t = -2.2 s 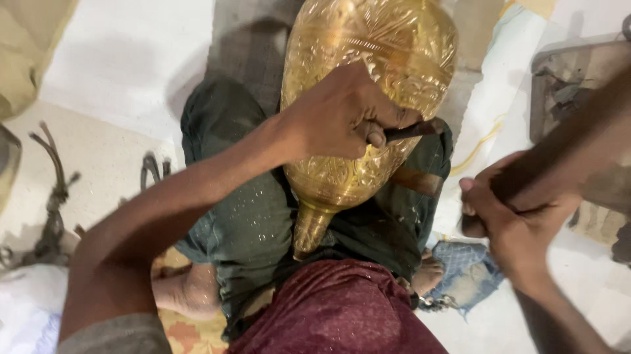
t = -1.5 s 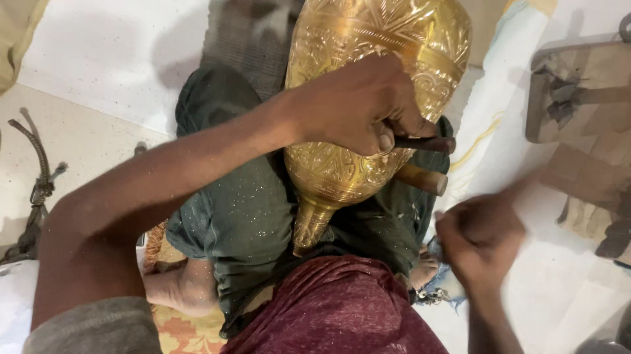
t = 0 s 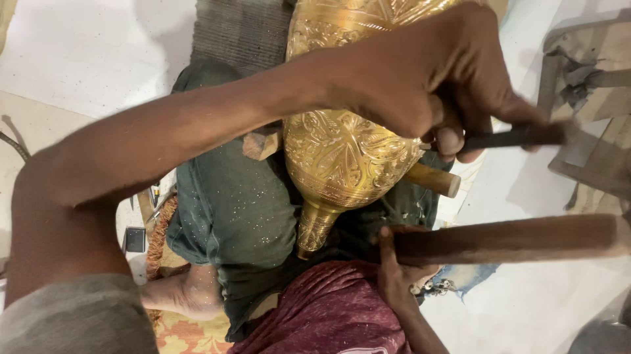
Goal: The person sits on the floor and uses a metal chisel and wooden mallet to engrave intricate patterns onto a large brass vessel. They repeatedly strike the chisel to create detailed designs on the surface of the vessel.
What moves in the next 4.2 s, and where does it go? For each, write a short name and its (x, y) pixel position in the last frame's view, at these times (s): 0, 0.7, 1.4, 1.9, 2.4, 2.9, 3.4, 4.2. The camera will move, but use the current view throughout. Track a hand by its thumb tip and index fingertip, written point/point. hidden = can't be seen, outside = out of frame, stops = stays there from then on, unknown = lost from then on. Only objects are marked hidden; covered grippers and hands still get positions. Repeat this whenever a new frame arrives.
dark metal chisel: (503, 139) (459, 164) (457, 168) (463, 162) (456, 157) (457, 153) (461, 146) (456, 147)
long wooden mallet stick: (513, 242) (473, 191) (520, 229) (488, 185) (522, 199) (524, 219) (540, 229) (535, 240)
left hand: (450, 128)/(506, 136) (446, 149)/(465, 151) (436, 154)/(428, 149) (434, 146)/(435, 132) (433, 146)/(449, 139) (436, 131)/(432, 118) (444, 130)/(453, 125) (425, 125)/(413, 125)
right hand: (387, 228)/(399, 229) (376, 224)/(392, 220) (408, 225)/(434, 222) (398, 230)/(424, 224) (414, 230)/(437, 224) (415, 239)/(433, 228) (445, 231)/(482, 220) (431, 243)/(448, 236)

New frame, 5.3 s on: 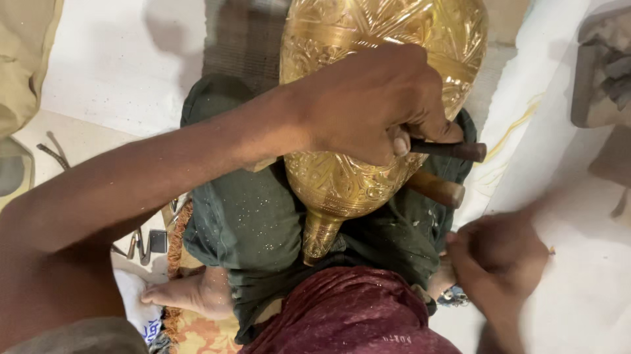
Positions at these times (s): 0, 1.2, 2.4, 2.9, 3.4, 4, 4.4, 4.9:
dark metal chisel: (436, 148) (419, 137) (408, 134) (400, 132) (387, 128) (292, 114) (306, 127) (318, 130)
long wooden mallet stick: (547, 206) (598, 172) (599, 208) (536, 163) (482, 78) (522, 45) (380, 52) (268, 48)
left hand: (378, 131)/(434, 140) (369, 124)/(430, 123) (362, 123)/(414, 120) (357, 127)/(405, 125) (346, 135)/(388, 120) (311, 130)/(282, 94) (317, 138)/(279, 109) (324, 148)/(301, 109)
right hand: (451, 237)/(474, 216) (479, 218)/(493, 218) (500, 208)/(521, 204) (474, 208)/(492, 186) (506, 203)/(524, 207) (455, 180)/(465, 171) (479, 161)/(488, 103) (445, 134)/(433, 56)

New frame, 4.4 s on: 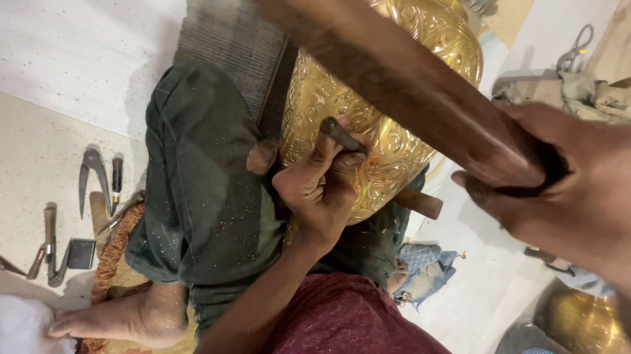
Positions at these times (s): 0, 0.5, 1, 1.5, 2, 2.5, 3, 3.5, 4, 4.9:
dark metal chisel: (346, 139) (349, 142) (359, 142) (364, 136) (305, 169) (361, 137) (360, 144) (357, 157) (357, 160) (386, 112)
long wooden mallet stick: (404, 84) (337, 64) (378, 55) (462, 61) (518, 51) (444, 81) (383, 97) (299, 78) (294, 97) (413, 207)
left hand: (344, 149)/(335, 119) (345, 159)/(342, 121) (349, 157)/(353, 124) (351, 159)/(366, 120) (313, 155)/(314, 141) (350, 147)/(357, 117) (346, 153)/(354, 122) (363, 190)/(345, 135) (344, 172)/(351, 160) (389, 128)/(400, 98)
right hand: (476, 182)/(486, 139) (490, 160)/(488, 102) (473, 148)/(490, 108) (522, 152)/(515, 128) (495, 145)/(500, 121) (488, 177)/(506, 153) (531, 161)/(516, 123) (488, 157)/(480, 110) (485, 166)/(484, 127) (385, 236)/(385, 232)

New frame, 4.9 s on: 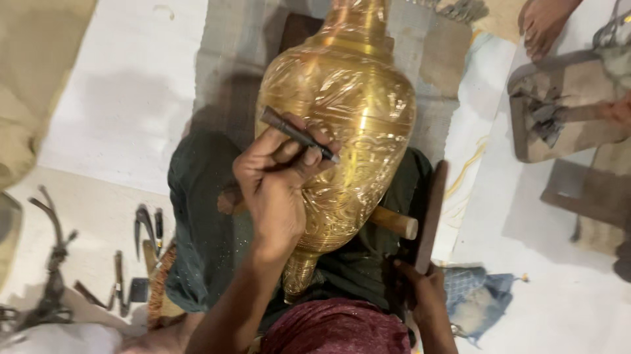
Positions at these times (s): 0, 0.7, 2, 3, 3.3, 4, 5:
dark metal chisel: (299, 135) (313, 127) (315, 126) (316, 126) (316, 125) (322, 126) (325, 126)
long wooden mallet stick: (429, 224) (445, 96) (324, 81) outside (342, 94) (349, 89) (335, 89)
left hand: (311, 149)/(305, 119) (318, 144)/(301, 110) (317, 157)/(296, 106) (316, 157)/(298, 108) (318, 152)/(308, 106) (321, 145)/(316, 108) (325, 148)/(318, 109)
right hand: (399, 260)/(402, 256) (442, 195)/(455, 177) (443, 118)/(433, 85) (444, 108)/(430, 70) (437, 120)/(433, 80) (452, 107)/(445, 79) (442, 113)/(434, 84)

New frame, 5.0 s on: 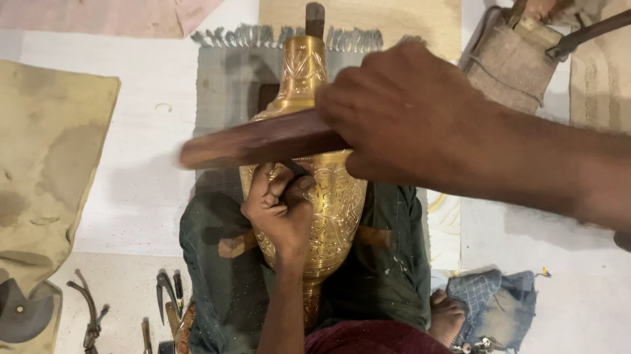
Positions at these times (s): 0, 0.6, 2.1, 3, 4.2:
dark metal chisel: (292, 166) (293, 166) (296, 172) (298, 173) (305, 171)
long wooden mallet stick: (284, 137) (232, 60) (274, 109) (267, 91) (295, 111)
left hand: (298, 184)/(281, 154) (296, 185)/(279, 151) (299, 189)/(283, 156) (299, 196)/(288, 163) (303, 202)/(296, 158)
right hand: (371, 136)/(358, 116) (364, 132)/(354, 107) (375, 155)/(365, 132) (371, 150)/(362, 120) (376, 149)/(371, 125)

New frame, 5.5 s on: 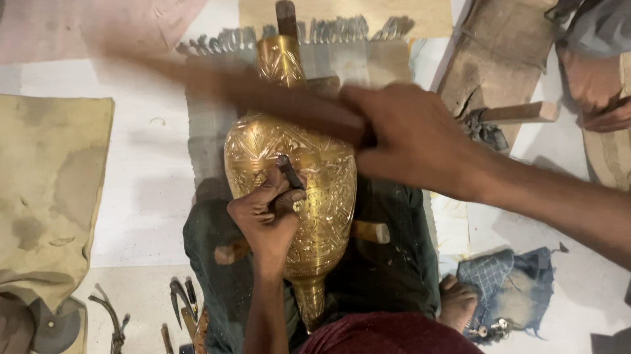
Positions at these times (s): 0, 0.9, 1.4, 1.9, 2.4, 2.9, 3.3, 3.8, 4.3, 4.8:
dark metal chisel: (291, 173) (299, 181) (304, 184) (307, 183) (312, 178) (318, 180) (258, 169) (242, 181) (257, 196) hidden
long wooden mallet stick: (266, 96) (300, 152) (307, 155) (313, 156) (362, 159) (364, 165) (420, 163) (440, 239) (325, 140) (225, 213)
left hand: (288, 197)/(293, 177) (287, 206)/(287, 175) (293, 207)/(296, 179) (297, 208)/(303, 180) (303, 204)/(310, 176) (298, 207)/(311, 171) (263, 176)/(270, 171) (258, 184)/(243, 172) (269, 203)/(249, 185) (274, 202)/(263, 207)
right hand: (365, 153)/(355, 126) (386, 163)/(372, 143) (388, 171)/(384, 153) (393, 180)/(394, 155) (397, 183)/(391, 156) (411, 208)/(407, 185) (422, 229)/(428, 212) (417, 276)/(429, 271) (382, 233)/(380, 200) (290, 207)/(260, 173)

